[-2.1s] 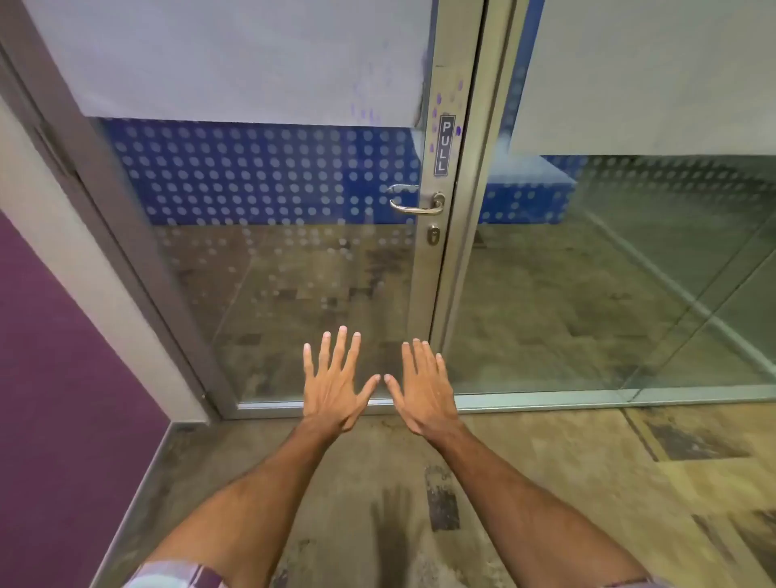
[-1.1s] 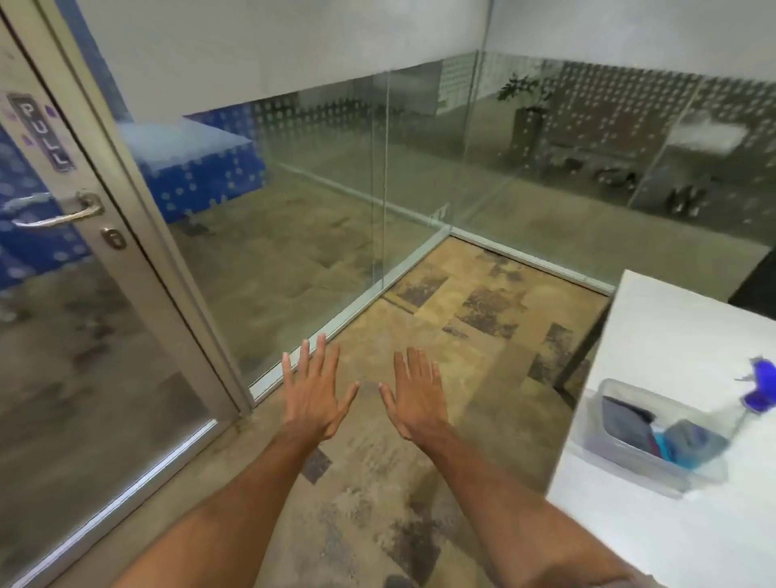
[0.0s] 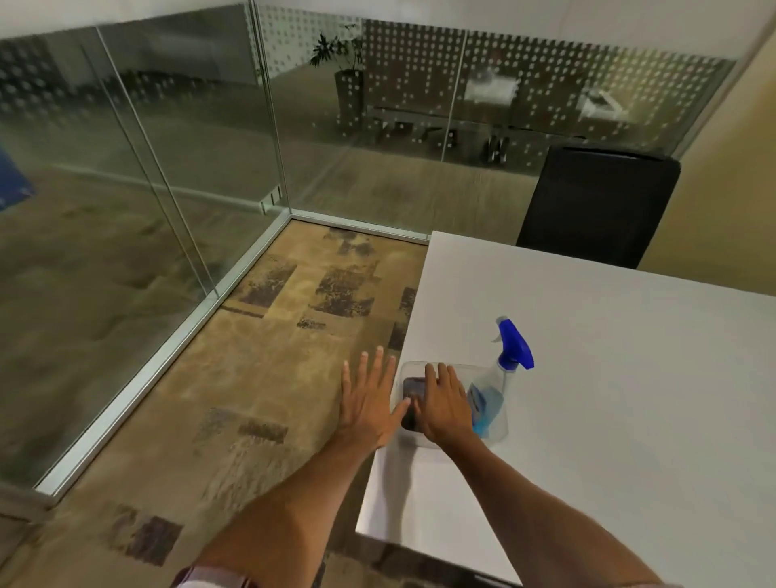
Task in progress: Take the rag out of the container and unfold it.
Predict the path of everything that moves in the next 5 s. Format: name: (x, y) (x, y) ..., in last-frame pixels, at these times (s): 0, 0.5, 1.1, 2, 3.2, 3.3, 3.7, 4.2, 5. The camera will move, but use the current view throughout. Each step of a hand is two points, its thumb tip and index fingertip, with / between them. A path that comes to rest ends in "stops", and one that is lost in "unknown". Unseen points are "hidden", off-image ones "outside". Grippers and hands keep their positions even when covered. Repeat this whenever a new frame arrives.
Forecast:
gray and pink cleaning rag: (413, 398) (413, 398) (425, 402) (413, 367) (332, 338) (332, 334) (348, 314) (348, 292) (362, 287)
left hand: (409, 392)/(389, 349) (422, 404)/(409, 363) (421, 411)/(411, 369) (419, 333)/(406, 321) (336, 313)/(332, 307) (326, 317)/(323, 310) (324, 302)/(321, 303) (300, 276)/(300, 260) (333, 277)/(325, 253)
right hand: (405, 393)/(425, 369) (416, 402)/(429, 380) (415, 394)/(435, 381) (393, 355)/(406, 339) (348, 312)/(347, 302) (359, 307)/(351, 295) (369, 260)/(353, 259) (407, 255)/(394, 249) (420, 250)/(408, 237)

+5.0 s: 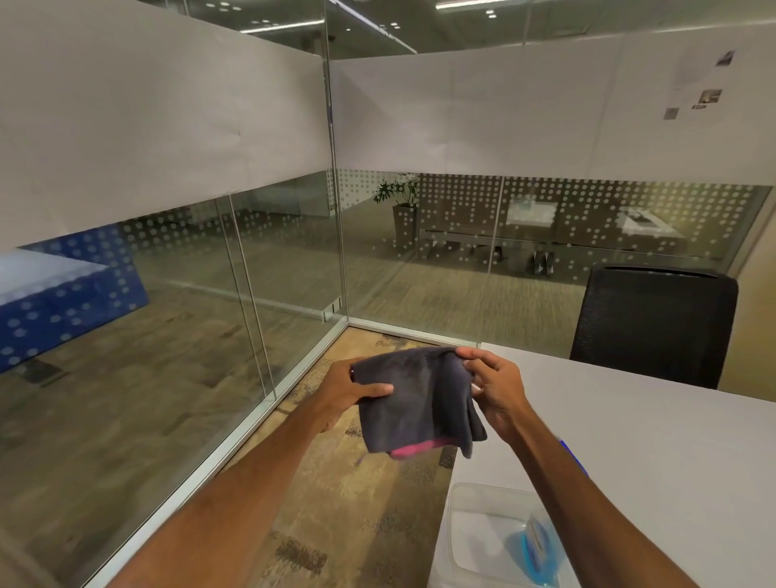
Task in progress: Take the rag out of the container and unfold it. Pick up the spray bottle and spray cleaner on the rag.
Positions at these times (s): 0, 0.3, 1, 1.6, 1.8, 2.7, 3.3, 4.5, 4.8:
gray and pink cleaning rag: (416, 400) (408, 393) (396, 396) (426, 389) (430, 379) (406, 362) (406, 357) (402, 355) (402, 362)
clear spray bottle with blue trigger head: (544, 529) (544, 529) (544, 529) (557, 518) (553, 515) (491, 451) (480, 463) (512, 474) (522, 461)
left hand: (391, 390)/(384, 368) (386, 369)/(387, 352) (399, 369)/(405, 348) (419, 360)/(425, 343) (421, 347)/(422, 330) (413, 332)/(415, 318) (410, 328)/(412, 313) (400, 324)/(403, 309) (402, 333)/(408, 318)
right hand: (468, 368)/(456, 357) (470, 378)/(471, 361) (493, 488)/(496, 490) (537, 481)/(556, 463) (534, 471)/(540, 456) (453, 369)/(460, 382) (437, 398)/(452, 396) (475, 424)/(491, 417) (485, 407)/(498, 405)

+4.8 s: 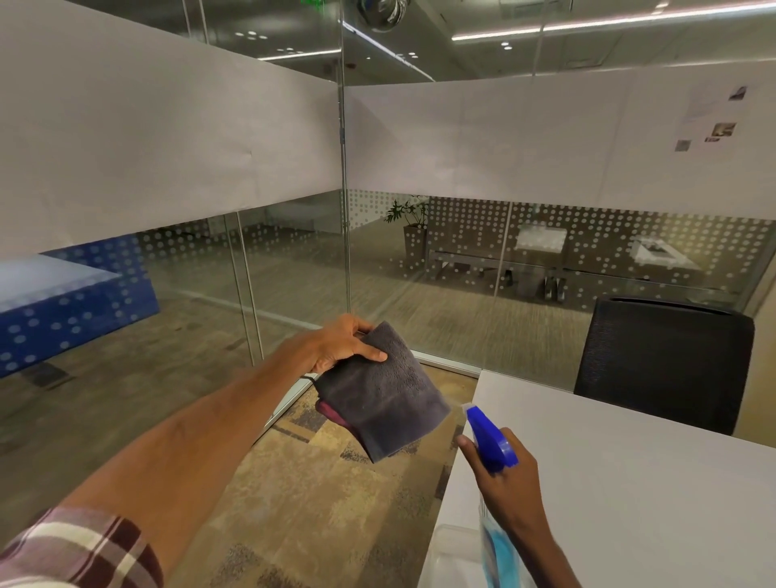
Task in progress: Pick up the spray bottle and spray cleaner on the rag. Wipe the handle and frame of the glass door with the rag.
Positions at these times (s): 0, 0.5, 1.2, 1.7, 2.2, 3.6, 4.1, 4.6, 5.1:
gray and pink cleaning rag: (381, 394) (347, 416) (314, 433) (253, 444) (103, 514) outside outside outside outside
clear spray bottle with blue trigger head: (496, 514) (533, 539) (544, 582) (538, 583) (538, 583) hidden hidden hidden hidden
left hand: (382, 363)/(390, 347) (349, 385)/(356, 365) (310, 403)/(317, 384) (253, 414)/(264, 392) (96, 462)/(121, 442) outside outside outside outside
right hand: (463, 448)/(477, 447) (523, 486)/(532, 467) (533, 528)/(544, 514) (467, 583)/outside (103, 525)/(127, 489) outside outside outside outside

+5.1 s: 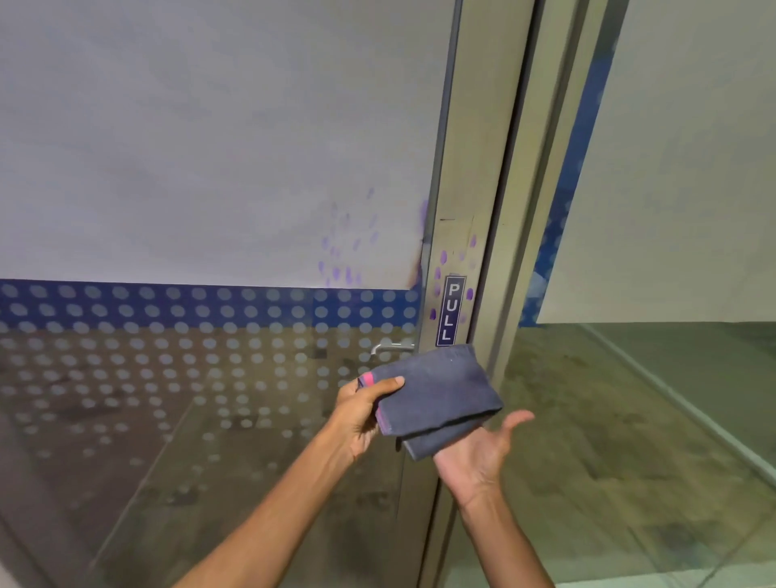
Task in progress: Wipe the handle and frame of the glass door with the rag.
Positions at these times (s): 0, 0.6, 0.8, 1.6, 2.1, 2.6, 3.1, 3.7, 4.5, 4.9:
gray and pink cleaning rag: (435, 398) (482, 351) (430, 381) (432, 391) (398, 407) (441, 394) (432, 416) (386, 416) (342, 428) (443, 364)
left hand: (406, 388)/(403, 378) (375, 331)/(345, 282) (374, 317)/(348, 266) stops
right hand: (509, 393)/(440, 364) (473, 363)/(483, 330) (444, 402)/(433, 355) (401, 403)/(414, 370) (352, 407)/(371, 373) (426, 407)/(430, 375) (455, 401)/(444, 389) (425, 409)/(400, 392) (381, 398)/(351, 400) (438, 353)/(431, 347)

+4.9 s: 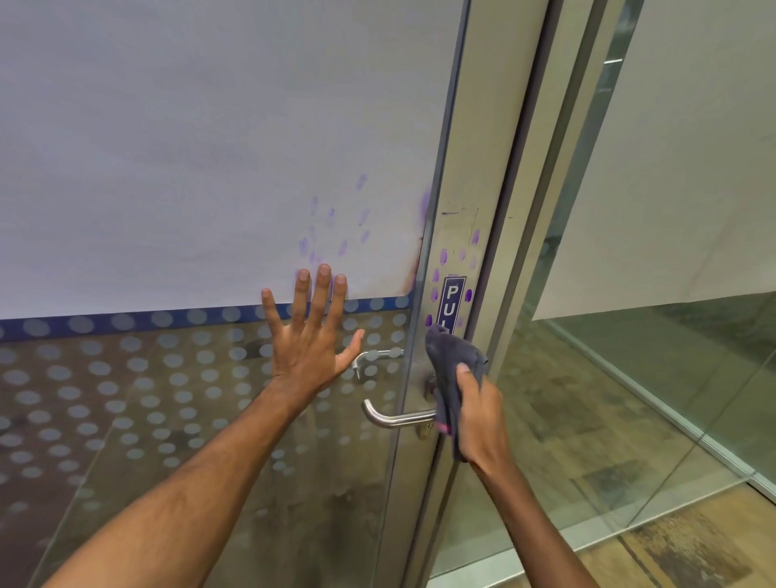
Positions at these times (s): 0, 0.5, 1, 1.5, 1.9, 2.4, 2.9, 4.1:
gray and pink cleaning rag: (453, 382) (422, 421) (410, 426) (432, 416) (425, 412) (457, 406) (450, 409) (431, 432)
right hand: (450, 371)/(434, 361) (398, 395)/(400, 399) (350, 403)/(369, 417) (408, 412)/(409, 398) (443, 396)/(431, 386) (454, 403)/(468, 377) (407, 414)/(402, 399) (456, 402)/(448, 405)

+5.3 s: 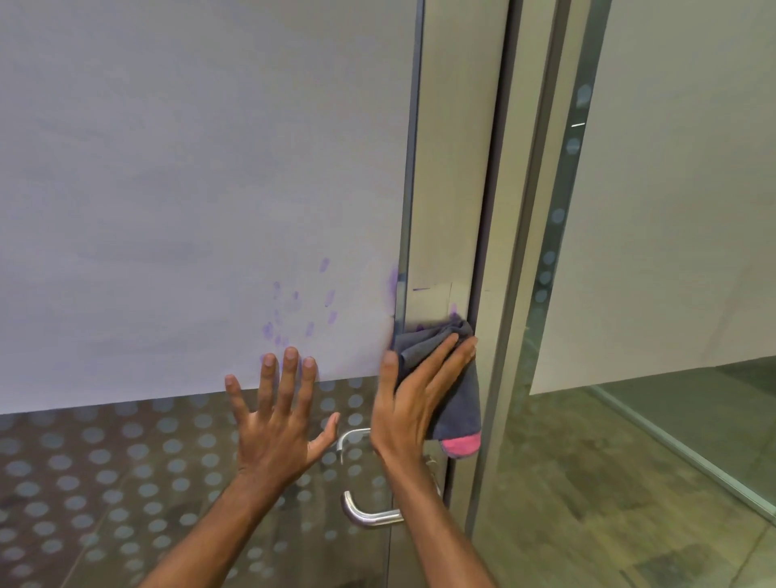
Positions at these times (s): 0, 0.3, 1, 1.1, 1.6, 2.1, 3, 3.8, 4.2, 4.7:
gray and pink cleaning rag: (439, 383) (437, 380) (421, 343) (421, 350) (420, 366) (425, 345) (423, 348) (422, 365) (414, 430) (419, 335)
right hand: (395, 350)/(452, 336) (411, 361)/(451, 322) (407, 314)/(455, 286) (401, 333)/(447, 301) (391, 347)/(436, 310) (404, 322)/(451, 288) (401, 336)/(429, 296) (401, 349)/(424, 310) (407, 410)/(432, 371) (394, 320)/(421, 277)

